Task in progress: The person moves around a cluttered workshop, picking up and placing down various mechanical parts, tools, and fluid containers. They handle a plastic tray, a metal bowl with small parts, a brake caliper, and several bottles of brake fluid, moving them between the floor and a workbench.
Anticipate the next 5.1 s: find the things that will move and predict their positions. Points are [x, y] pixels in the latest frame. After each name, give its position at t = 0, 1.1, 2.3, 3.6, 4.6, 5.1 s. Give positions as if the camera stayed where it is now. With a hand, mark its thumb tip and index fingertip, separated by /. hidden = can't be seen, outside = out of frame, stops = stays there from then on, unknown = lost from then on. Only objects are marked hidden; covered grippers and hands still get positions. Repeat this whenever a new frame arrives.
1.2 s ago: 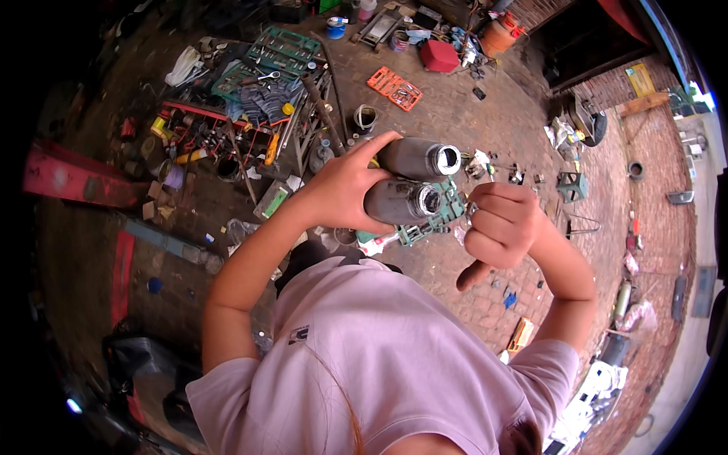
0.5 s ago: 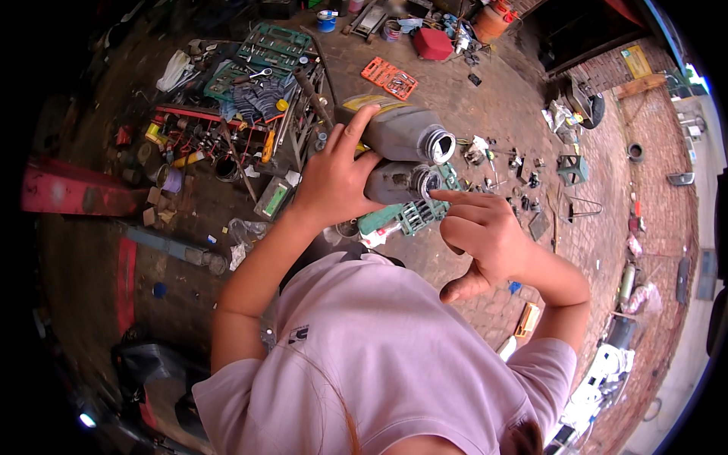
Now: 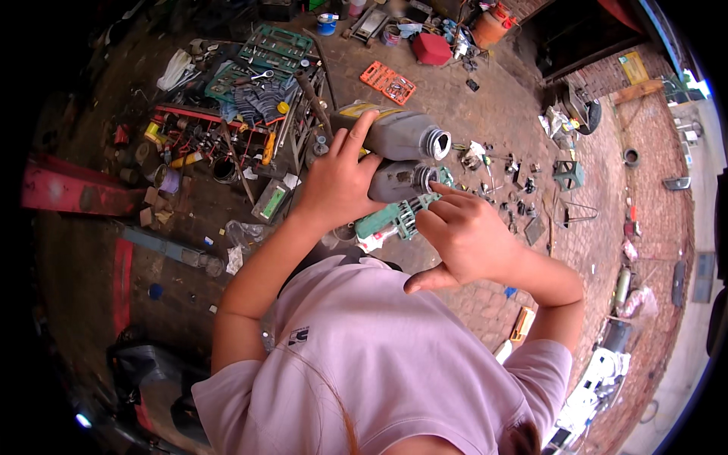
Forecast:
pair of grey plastic oil bottles: [398, 156] [397, 158] [397, 147] [401, 133] [427, 158] [423, 160]
left hand: [385, 194]/[374, 163] [389, 195]/[379, 164] [395, 183]/[380, 153] [410, 176]/[390, 142] [428, 194]/[421, 165] [419, 201]/[412, 164]
right hand: [407, 288]/[443, 233] [445, 173]/[449, 162] [458, 164]/[450, 155] [508, 195]/[507, 196] [458, 176]/[470, 176] [509, 211]/[525, 199]

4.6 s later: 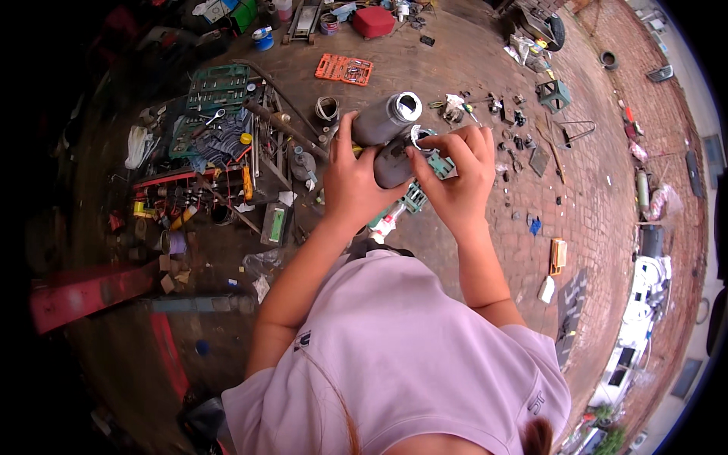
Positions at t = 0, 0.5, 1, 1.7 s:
pair of grey plastic oil bottles: [387, 141] [383, 145] [410, 161] [419, 158]
left hand: [402, 177]/[383, 151] [395, 186]/[374, 153] [414, 213]/[408, 162] [419, 218]/[414, 160]
right hand: [420, 150]/[432, 146] [495, 161]/[508, 143] [429, 169]/[454, 109] [434, 152]/[401, 139]

